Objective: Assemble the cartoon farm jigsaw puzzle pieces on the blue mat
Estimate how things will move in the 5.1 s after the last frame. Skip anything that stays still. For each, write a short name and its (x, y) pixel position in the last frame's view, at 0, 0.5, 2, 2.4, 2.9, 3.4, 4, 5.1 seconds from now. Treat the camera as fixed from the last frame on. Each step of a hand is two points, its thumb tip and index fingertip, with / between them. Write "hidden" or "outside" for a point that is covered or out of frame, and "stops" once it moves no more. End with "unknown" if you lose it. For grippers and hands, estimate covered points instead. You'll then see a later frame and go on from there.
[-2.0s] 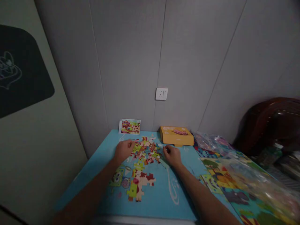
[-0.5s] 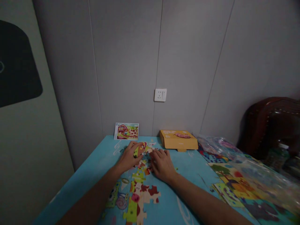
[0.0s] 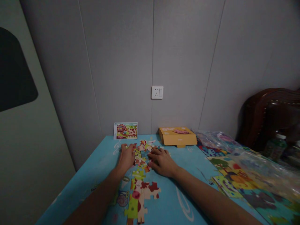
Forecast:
lime green grass puzzle piece: hidden hidden hidden hidden hidden (147, 162) (148, 169) (148, 167)
left hand: (132, 152)/(135, 144) (145, 162)/(141, 151) (130, 149)/(129, 146) (135, 157)/(136, 152) (135, 148)/(137, 149) (145, 154)/(147, 159) (137, 164)/(148, 156) (148, 174)/(145, 171)
right hand: (149, 164)/(148, 156) (150, 163)/(145, 159) (153, 159)/(152, 156) (154, 159)/(152, 157) (151, 159)/(149, 158) (147, 160)/(145, 161) (151, 170)/(148, 166) (152, 168)/(149, 164)

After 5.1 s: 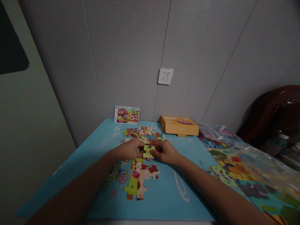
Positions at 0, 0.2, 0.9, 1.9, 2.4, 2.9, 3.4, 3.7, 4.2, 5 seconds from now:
lime green grass puzzle piece: (148, 151) (148, 152) (149, 157) (149, 156) (149, 158) (149, 158) stops
left hand: (147, 157)/(145, 155) (146, 158)/(145, 156) (144, 158)/(147, 154) (148, 162)/(149, 154) (148, 163)/(148, 153) (148, 159)/(147, 154) unknown
right hand: (152, 152)/(149, 149) (152, 154)/(150, 150) (152, 161)/(151, 157) (152, 163)/(149, 156) (152, 158)/(150, 155) (153, 160)/(153, 162) (150, 160)/(149, 162) (151, 161)/(150, 163) (150, 158)/(149, 156) (153, 150)/(152, 152)

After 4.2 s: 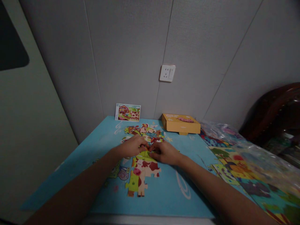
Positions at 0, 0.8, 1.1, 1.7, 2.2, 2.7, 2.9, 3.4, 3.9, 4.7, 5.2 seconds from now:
green and white puzzle piece: hidden hidden (162, 138) (161, 140) (153, 138) hidden hidden hidden hidden hidden hidden
left hand: (146, 149)/(148, 149) (146, 150)/(149, 148) (146, 149)/(148, 148) (146, 149)/(149, 148) (151, 147)/(152, 131) (145, 136)/(147, 128) (141, 132)/(140, 125) (147, 141)/(152, 129) (139, 131)/(142, 125) (150, 150)/(152, 144) (149, 152)/(151, 146)
right hand: (152, 156)/(150, 153) (154, 148)/(154, 149) (159, 142)/(163, 137) (161, 141)/(160, 136) (157, 138)/(156, 135) (158, 145)/(158, 138) (157, 145)/(157, 137) (159, 141)/(156, 134) (153, 151)/(151, 138) (154, 145)/(150, 140) (153, 151)/(150, 141)

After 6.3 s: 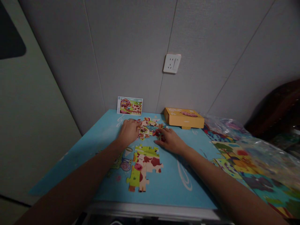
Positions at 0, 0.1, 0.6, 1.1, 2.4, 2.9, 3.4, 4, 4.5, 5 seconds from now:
red and white barn puzzle piece: hidden hidden hidden hidden hidden hidden hidden (157, 138) (156, 137) (152, 131)
left hand: (138, 128)/(141, 125) (137, 131)/(140, 128) (146, 137)/(151, 136) (147, 135)/(153, 128) (141, 132)/(143, 123) (146, 139)/(148, 131) (149, 146)/(157, 134) (149, 147)/(156, 138) (128, 111)/(132, 111) (151, 133)/(151, 136)
right hand: (156, 140)/(157, 131) (156, 141)/(156, 133) (158, 136)/(155, 134) (160, 134)/(157, 127) (162, 140)/(160, 132) (162, 138)/(164, 131) (157, 142)/(154, 131) (158, 141)/(153, 130) (159, 141)/(152, 128) (153, 133)/(150, 125)

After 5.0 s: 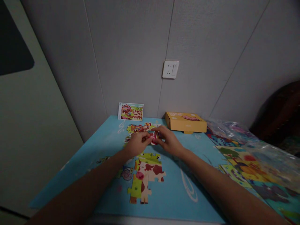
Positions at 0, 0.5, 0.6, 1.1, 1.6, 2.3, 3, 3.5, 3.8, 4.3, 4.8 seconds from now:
red and white barn puzzle piece: (153, 137) (146, 133) (146, 133) (149, 135) (153, 137) (150, 136) (155, 135) (170, 142) (168, 143) hidden hidden
left hand: (152, 139)/(152, 142) (145, 132)/(144, 136) (145, 132)/(144, 137) (150, 131)/(148, 134) (152, 134)/(148, 133) (154, 137)/(150, 135) (154, 136)/(153, 142) (141, 132)/(143, 135) (137, 132)/(140, 133) (143, 134)/(140, 131) (142, 138)/(138, 134)
right hand: (154, 139)/(150, 131) (177, 163)/(170, 144) (171, 159)/(167, 143) (154, 139)/(150, 131) (156, 140)/(157, 124) (152, 143)/(150, 134) (156, 133)/(158, 138) (175, 140)/(173, 142) (173, 139)/(169, 135) (162, 137)/(160, 135) (159, 140)/(157, 139)

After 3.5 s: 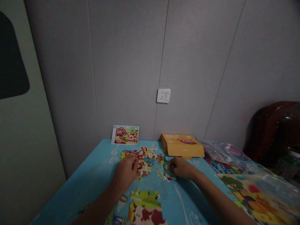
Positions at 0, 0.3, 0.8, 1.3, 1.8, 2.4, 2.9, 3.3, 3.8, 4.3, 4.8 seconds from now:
pink and brown pig puzzle piece: hidden hidden hidden hidden hidden (137, 169) (140, 166) (150, 162) (149, 171) (149, 170) (152, 166)
multicolored puzzle piece: hidden hidden hidden hidden (143, 163) (162, 161) hidden hidden hidden hidden hidden
left hand: (137, 160)/(139, 164) (133, 160)/(136, 162) (138, 162)/(135, 159) (138, 168)/(134, 162) (147, 168)/(145, 157) (142, 173)/(136, 167) (144, 170)/(141, 156) (146, 167)/(148, 154) (147, 167)/(152, 163) (145, 165)/(148, 160) (143, 162)/(147, 160)
right hand: (174, 169)/(172, 171) (172, 167)/(167, 162) (160, 166)/(158, 163) (157, 170)/(154, 168) (151, 176)/(146, 158) (164, 161)/(163, 158) (156, 162)/(154, 160) (152, 165)/(155, 166) (151, 168)/(153, 171) (151, 172)/(156, 177) (157, 162)/(157, 166)

